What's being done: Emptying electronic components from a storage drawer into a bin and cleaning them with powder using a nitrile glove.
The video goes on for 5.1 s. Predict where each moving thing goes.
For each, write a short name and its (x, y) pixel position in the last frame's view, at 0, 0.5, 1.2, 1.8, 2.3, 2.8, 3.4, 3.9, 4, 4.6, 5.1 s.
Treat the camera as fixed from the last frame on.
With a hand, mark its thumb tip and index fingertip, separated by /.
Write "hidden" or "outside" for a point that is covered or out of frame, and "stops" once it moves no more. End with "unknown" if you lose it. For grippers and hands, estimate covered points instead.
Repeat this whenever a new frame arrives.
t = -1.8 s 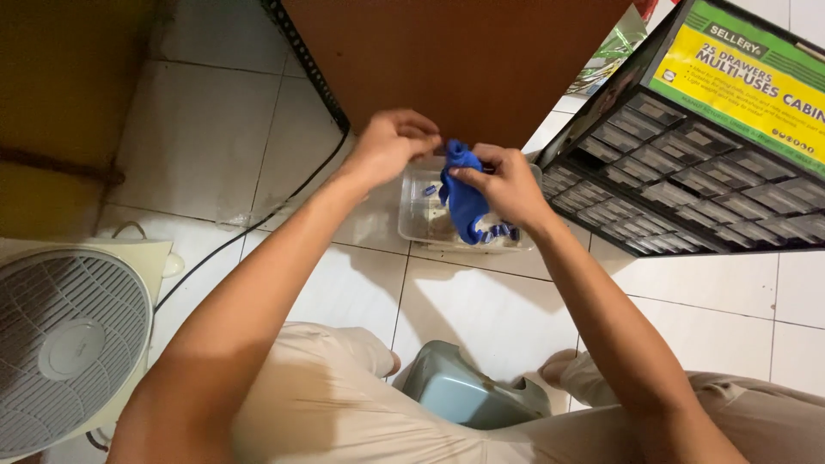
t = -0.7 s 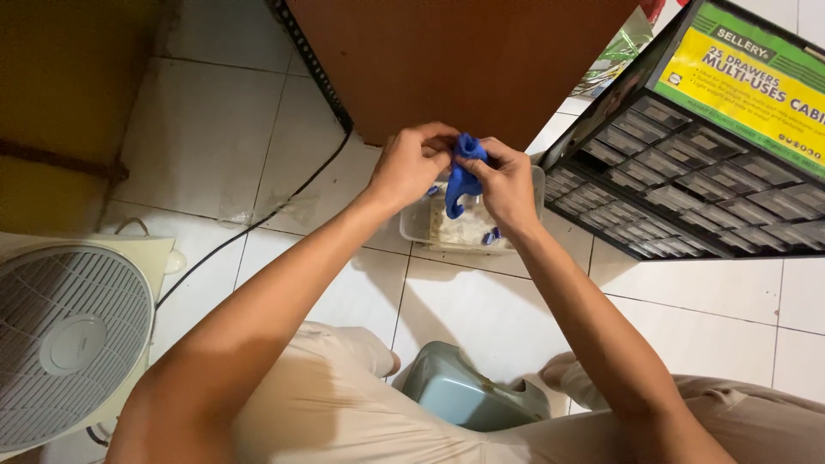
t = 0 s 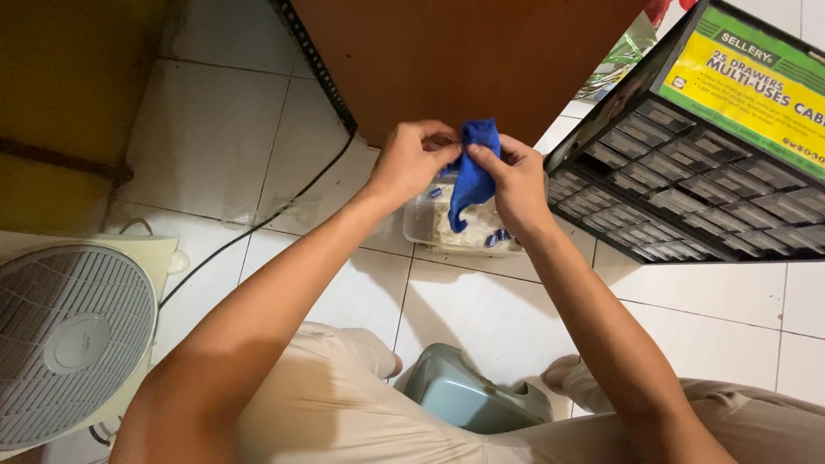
blue cloth: (474, 174) (481, 177) (523, 151) (520, 149) (523, 147) (536, 145) (514, 165) (520, 165) (525, 161) (488, 170) (484, 165)
small dark blue capacitor: hidden (481, 143) (463, 190) hidden hidden hidden hidden hidden hidden hidden hidden
small dark blue capacitor: hidden (488, 236) (488, 236) (488, 236) (488, 236) (488, 236) hidden hidden hidden hidden (472, 132)
left hand: (464, 149)/(462, 136) (465, 147)/(466, 140) (458, 195)/(455, 190) (477, 248)/(482, 244) (489, 238)/(486, 232) (447, 202)/(458, 210) (465, 230)/(462, 231) (474, 228)/(472, 224) (483, 226)/(480, 222) (483, 128)/(477, 117) (477, 135)/(473, 114)
right hand: (470, 148)/(474, 149) (490, 139)/(488, 139) (520, 114)/(521, 116) (517, 113)/(517, 116) (520, 113)/(520, 116) (541, 108)/(545, 113) (497, 134)/(500, 136) (504, 132)/(508, 136) (512, 128)/(514, 129) (484, 120)/(485, 123) (479, 129)/(487, 117)

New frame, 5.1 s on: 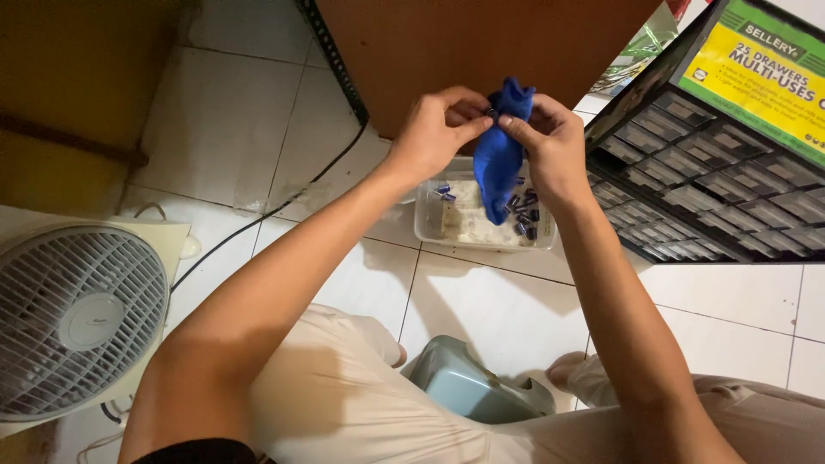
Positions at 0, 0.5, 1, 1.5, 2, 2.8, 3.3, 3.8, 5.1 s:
left hand: (493, 124)/(490, 103) (496, 113)/(487, 111) (497, 126)/(490, 117) (501, 133)/(482, 132) (477, 123)/(466, 124) (497, 126)/(487, 129) (488, 132)/(482, 141) (484, 123)/(487, 130) (492, 126)/(492, 127)
right hand: (496, 118)/(504, 106) (518, 119)/(509, 102) (502, 126)/(498, 111) (488, 133)/(495, 122) (481, 134)/(487, 111) (486, 138)/(492, 122) (492, 129)/(501, 123) (491, 130)/(501, 118) (513, 122)/(500, 108)

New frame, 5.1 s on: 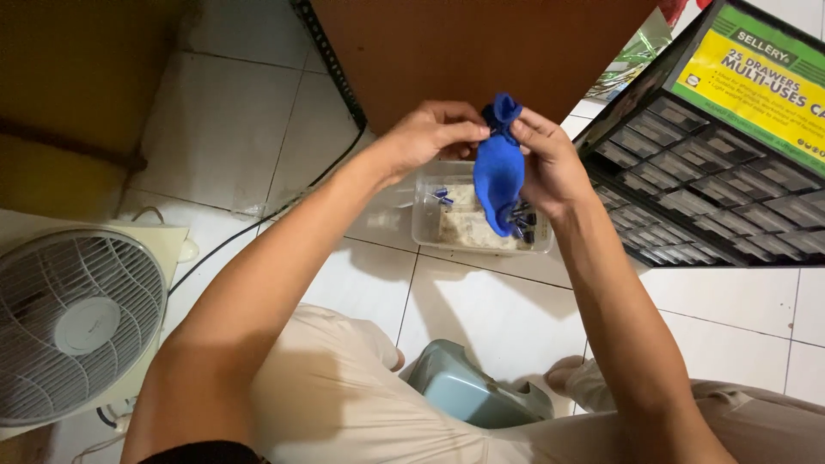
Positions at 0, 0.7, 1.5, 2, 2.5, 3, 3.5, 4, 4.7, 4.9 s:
blue cloth: (499, 165) (491, 163) (489, 158) (484, 144) (492, 131) (494, 126) (481, 139) (495, 144) (502, 152) (501, 154)
left hand: (489, 130)/(489, 131) (484, 131)/(481, 127) (485, 119)/(489, 122) (486, 109)/(489, 111) (484, 103)/(487, 109) (487, 100)/(488, 96) (493, 97)/(492, 90) (498, 115)/(490, 118) (499, 105)/(494, 100) (500, 104)/(495, 99)
right hand: (510, 126)/(497, 112) (491, 125)/(505, 113) (498, 116)/(507, 107) (504, 116)/(513, 107) (506, 124)/(522, 112) (509, 118)/(520, 107) (499, 117)/(503, 99) (507, 115)/(502, 112) (513, 110)/(511, 108) (514, 110)/(513, 105)

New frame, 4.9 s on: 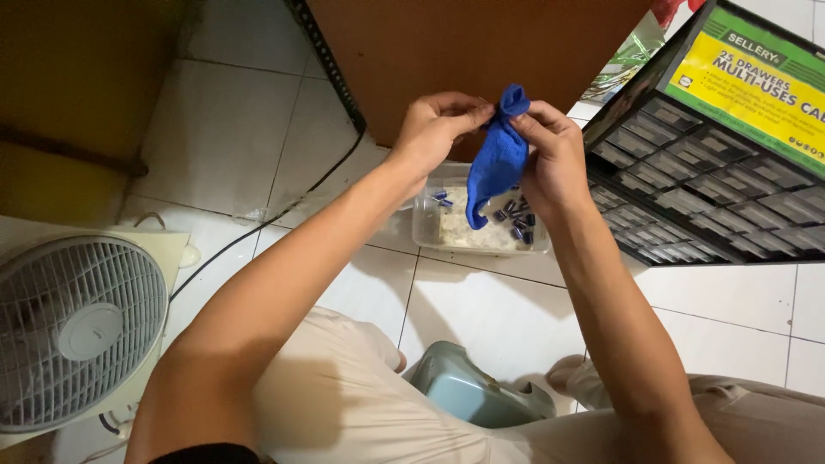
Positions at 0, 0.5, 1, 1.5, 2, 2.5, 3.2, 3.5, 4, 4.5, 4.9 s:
blue cloth: (498, 156) (502, 160) (499, 145) (522, 161) (523, 173) (533, 202) (549, 159) (500, 189) (495, 151) (548, 172) (531, 179)
small dark blue capacitor: hidden (509, 119) hidden hidden hidden hidden (528, 184) (534, 156) (510, 129) (469, 79) (517, 146)
left hand: (495, 106)/(491, 102) (503, 123)/(499, 100) (479, 102)/(489, 93) (485, 118)/(498, 122) (491, 142)/(489, 142) (519, 180)/(524, 175) (513, 189)/(508, 183) (521, 161)/(522, 154) (500, 139)/(499, 127) (475, 102)/(479, 102) (507, 158)/(505, 154)
right hand: (509, 113)/(509, 108) (520, 123)/(511, 113) (505, 107)/(501, 95) (517, 122)/(519, 109) (571, 111)/(524, 133) (530, 189)/(526, 166) (557, 147)/(570, 134) (545, 180)/(546, 135) (533, 175)/(530, 159) (549, 153)/(551, 163) (543, 160)/(528, 136)

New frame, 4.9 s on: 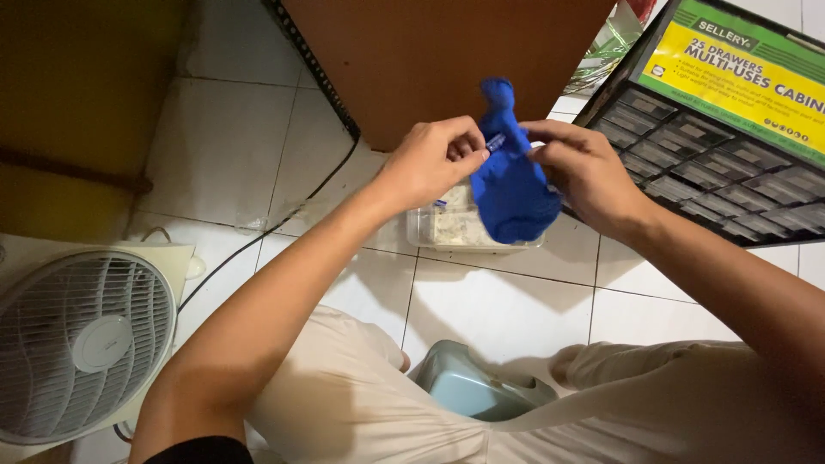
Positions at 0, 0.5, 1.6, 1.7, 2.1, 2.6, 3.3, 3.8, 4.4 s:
blue cloth: (509, 174) (503, 177) (518, 142) (519, 158) (492, 155) (458, 187) (490, 187) (524, 156) (516, 173)
small dark blue capacitor: (495, 143) hidden (488, 136) (494, 159) (487, 145) (506, 147) (473, 104) (494, 138) hidden
left hand: (486, 155)/(485, 152) (491, 165)/(488, 165) (474, 142)/(476, 143) (480, 162)/(483, 166) (473, 153)/(476, 155) (492, 156)/(500, 156) (467, 122)/(474, 120) (479, 150)/(482, 146) (488, 149)/(487, 149)
right hand: (518, 155)/(504, 132) (501, 171)/(498, 143) (530, 138)/(547, 87) (535, 129)/(549, 79) (509, 187)/(521, 153) (490, 202)/(491, 157) (488, 183)/(497, 180) (530, 134)/(518, 125) (505, 155)/(498, 146)

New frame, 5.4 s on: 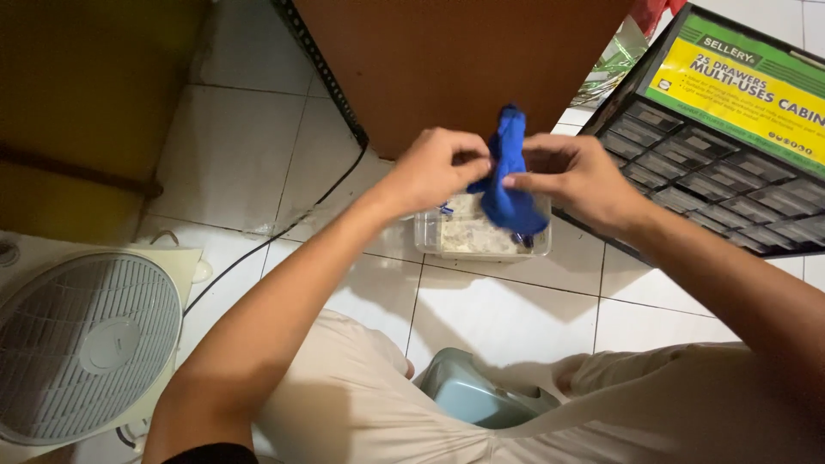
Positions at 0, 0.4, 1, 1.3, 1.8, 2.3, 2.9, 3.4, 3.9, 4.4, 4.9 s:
blue cloth: (509, 174) (527, 159) (525, 156) (532, 162) (529, 161) (516, 167) (522, 162) (522, 167) (514, 168) (515, 163) (523, 161)
small dark blue capacitor: hidden (493, 133) (496, 135) (502, 150) (502, 148) (510, 154) (509, 148) (501, 151) hidden hidden hidden
left hand: (489, 167)/(493, 167) (478, 138)/(481, 137) (481, 136)/(483, 142) (487, 149)/(488, 154) (485, 147)/(483, 149) (496, 151)/(500, 157) (492, 145)/(495, 149) (490, 149)/(483, 152) (485, 161)/(489, 163) (491, 149)/(484, 149) (497, 150)/(488, 152)
right hand: (496, 188)/(491, 158) (554, 115)/(540, 119) (560, 143)/(552, 136) (541, 129)/(540, 134) (560, 140)/(571, 149) (524, 156)/(509, 141) (526, 141)/(516, 143) (522, 162)/(512, 146) (494, 173)/(500, 153) (508, 158)/(506, 153) (510, 154)/(510, 142)

